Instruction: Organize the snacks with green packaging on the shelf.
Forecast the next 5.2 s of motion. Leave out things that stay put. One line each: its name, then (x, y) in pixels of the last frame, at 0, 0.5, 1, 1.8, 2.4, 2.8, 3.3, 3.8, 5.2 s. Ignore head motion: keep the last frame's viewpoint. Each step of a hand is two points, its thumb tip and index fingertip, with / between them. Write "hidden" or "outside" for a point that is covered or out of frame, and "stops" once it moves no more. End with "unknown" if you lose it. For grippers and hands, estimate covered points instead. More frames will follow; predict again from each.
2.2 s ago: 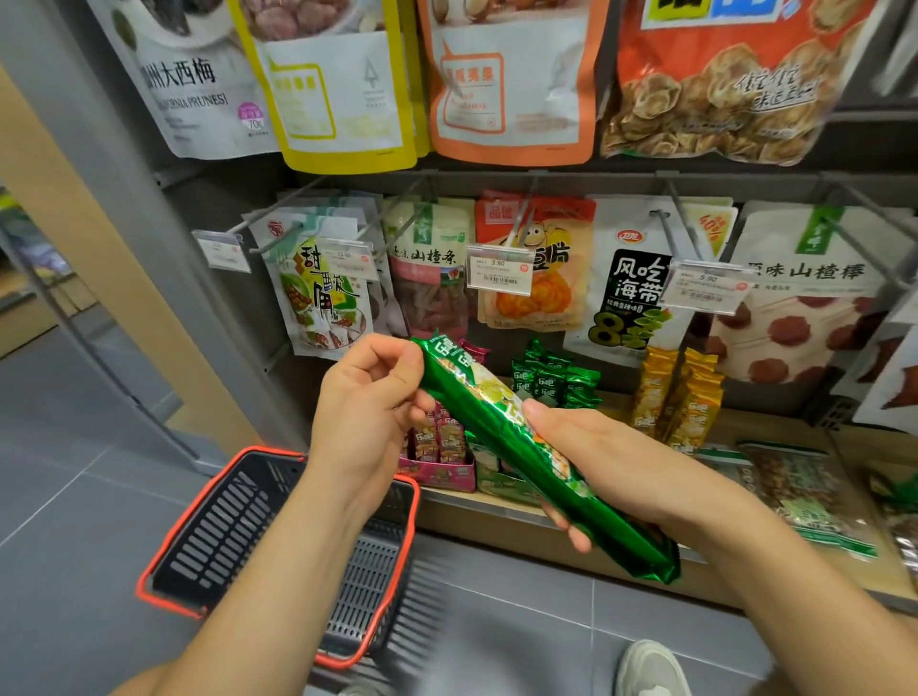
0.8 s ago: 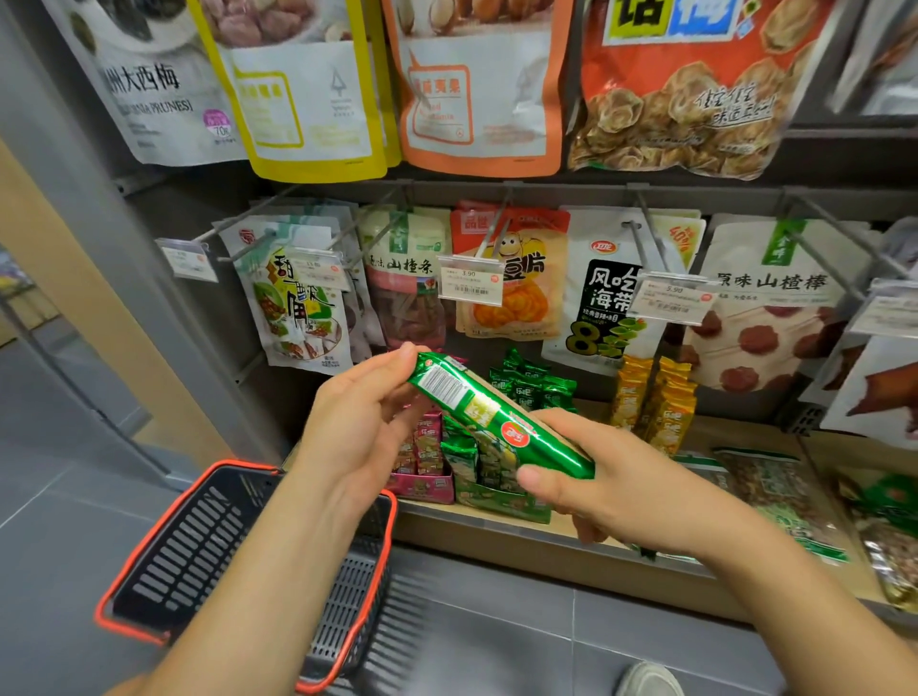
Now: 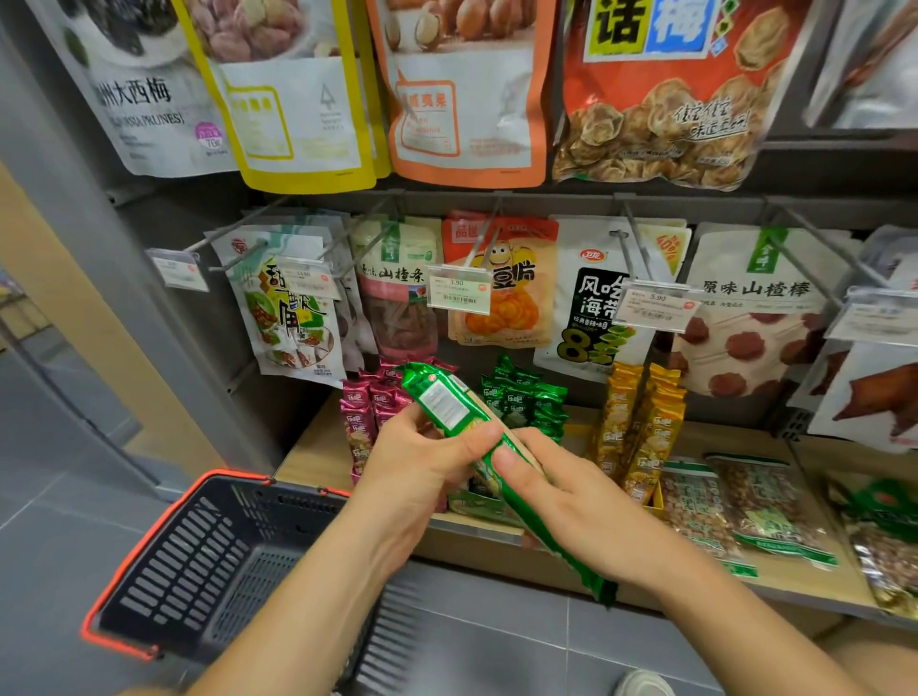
long green snack pack: (505, 479) (481, 450) (501, 436) (520, 403) (483, 419) (413, 384) (492, 385) (522, 413) hidden
left hand: (505, 431)/(489, 416) (443, 376)/(444, 385) (433, 365)/(433, 394) (438, 363)/(439, 368) (418, 380)/(415, 374) (366, 380)/(369, 339) (466, 399)/(482, 357) (513, 407)/(523, 388) (507, 391)/(516, 373)
right hand: (492, 453)/(477, 448) (515, 501)/(498, 484) (561, 513)/(559, 437) (624, 425)/(621, 413) (597, 464)/(578, 427) (567, 417)/(566, 416) (531, 462)/(530, 411) (532, 458)/(533, 408) (526, 438)/(542, 400)

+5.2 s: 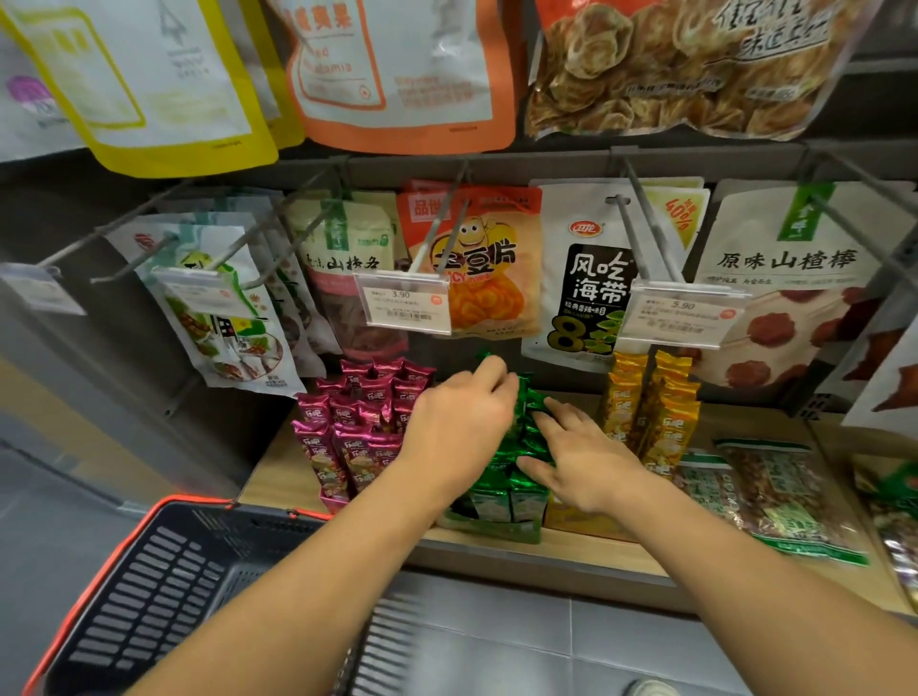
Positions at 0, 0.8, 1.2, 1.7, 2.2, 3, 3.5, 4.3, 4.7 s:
long green snack pack: hidden (347, 551) (406, 561) (411, 560) (422, 549) (404, 530) (386, 526) (405, 610) (471, 572)
left hand: (488, 410)/(499, 386) (156, 402)/(130, 449) (242, 408)/(239, 443) (272, 430)/(301, 413) (265, 428)/(296, 415) (281, 428)/(271, 443) (305, 412)/(294, 389) (452, 560)/(456, 503) (504, 597)/(496, 532)
right hand: (515, 456)/(533, 404) (355, 648)/(338, 538) (412, 584)/(392, 569) (392, 645)/(424, 571) (409, 629)/(419, 537) (396, 666)/(411, 528) (388, 608)/(390, 485) (428, 508)/(419, 447) (526, 429)/(514, 434)

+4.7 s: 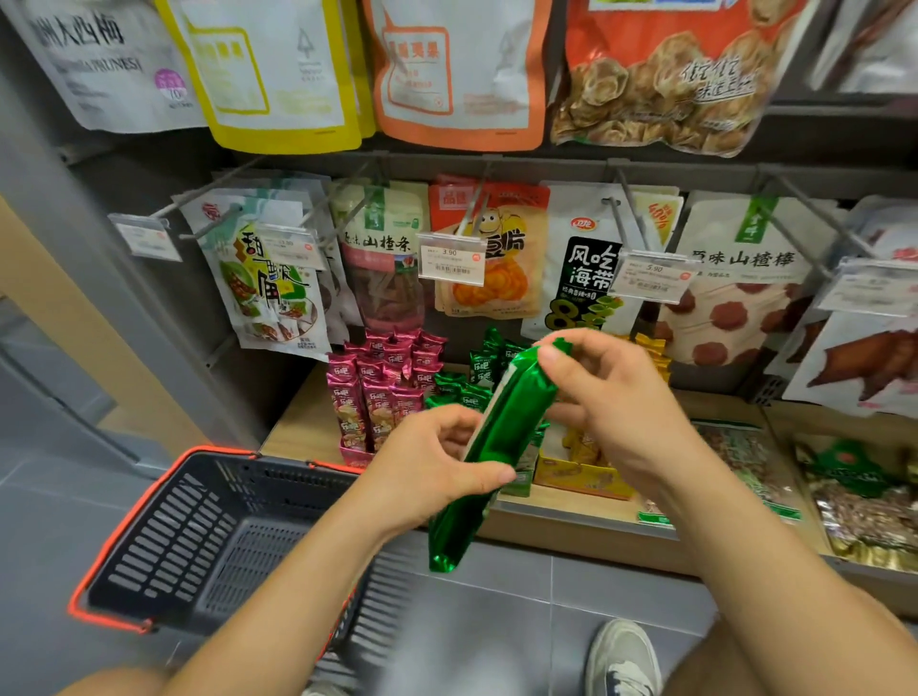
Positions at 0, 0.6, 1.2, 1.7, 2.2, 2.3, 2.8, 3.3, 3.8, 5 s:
long green snack pack: (495, 452) (543, 407) (559, 388) (556, 359) (524, 341) (521, 353) (516, 383) hidden hidden hidden
long green snack pack: hidden hidden hidden hidden hidden hidden hidden (514, 353) (521, 329) (503, 467)
left hand: (518, 472)/(513, 428) (455, 486)/(463, 444) (474, 454)/(481, 417) (497, 417)/(488, 428) (479, 409)/(496, 363) (487, 428)/(498, 380) (490, 415)/(509, 374) (509, 410)/(507, 380) (495, 392)/(507, 370) (519, 458)/(529, 443)
right hand: (539, 351)/(531, 353) (634, 318)/(623, 309) (601, 346)/(608, 320) (572, 342)/(563, 291) (536, 337)/(528, 292) (528, 339)/(523, 297) (517, 387)/(505, 385) (505, 355)/(511, 344) (547, 340)/(534, 301) (543, 397)/(557, 332)

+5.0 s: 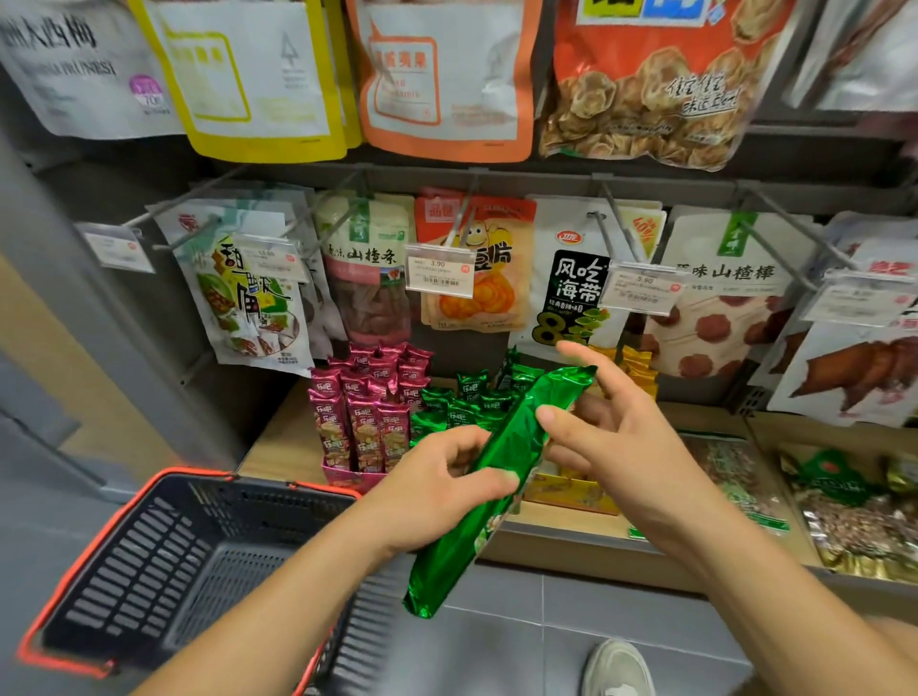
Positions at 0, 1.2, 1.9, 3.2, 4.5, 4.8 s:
long green snack pack: (495, 485) (497, 466) (465, 420) (432, 408) (556, 387) (587, 361)
left hand: (511, 475)/(521, 459) (430, 357)/(432, 355) (350, 355)/(357, 374) (375, 359)/(364, 357) (452, 417)/(463, 379) (468, 377)/(487, 349)
right hand: (536, 412)/(548, 344) (477, 522)/(495, 502) (508, 474)/(519, 417) (534, 462)/(539, 472) (596, 401)/(586, 328) (621, 415)/(603, 342)

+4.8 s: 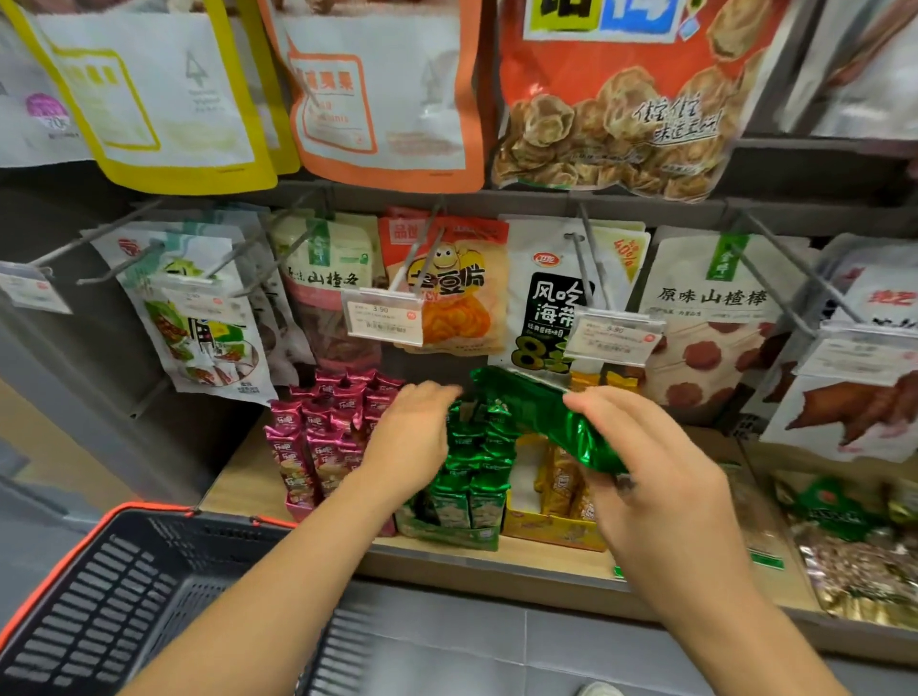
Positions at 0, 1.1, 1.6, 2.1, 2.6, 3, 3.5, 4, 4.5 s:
long green snack pack: (552, 416) (471, 395) (474, 425) hidden hidden hidden hidden hidden hidden
long green snack pack: hidden hidden (441, 393) (382, 445) (429, 609) (464, 625) (441, 617) (385, 563) (405, 539)
left hand: (435, 415)/(457, 382) (453, 408)/(444, 399) (441, 371)/(439, 365) (351, 403)/(358, 398) (359, 464)/(380, 448) (334, 450)/(338, 480) (340, 433)/(372, 463) (298, 444)/(318, 419) (354, 464)/(374, 445)
right hand: (591, 478)/(569, 398) (472, 367)/(468, 347) (474, 412)/(477, 413) (446, 391)/(425, 379) (383, 524)/(379, 482) (384, 539)/(359, 541) (365, 529)/(344, 542) (346, 577)/(364, 564) (378, 537)/(346, 465)

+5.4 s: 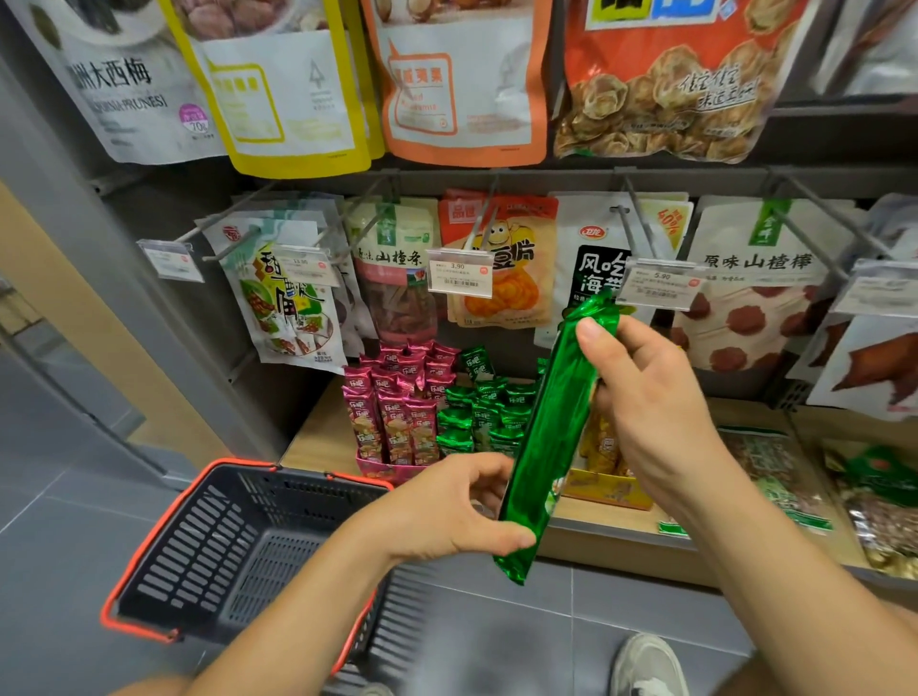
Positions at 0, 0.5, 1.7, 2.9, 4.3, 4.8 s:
long green snack pack: (554, 435) (557, 441) (538, 457) (468, 425) (493, 356) (505, 372)
left hand: (530, 532)/(539, 486) (514, 571)/(532, 506) (533, 459)/(539, 401) (454, 375)/(468, 342) (483, 341)/(497, 317) (495, 366)/(509, 352)
right hand: (580, 325)/(561, 340) (584, 332)/(582, 341) (580, 354)/(597, 366) (496, 400)/(512, 420) (510, 370)/(522, 369) (523, 353)/(522, 354)

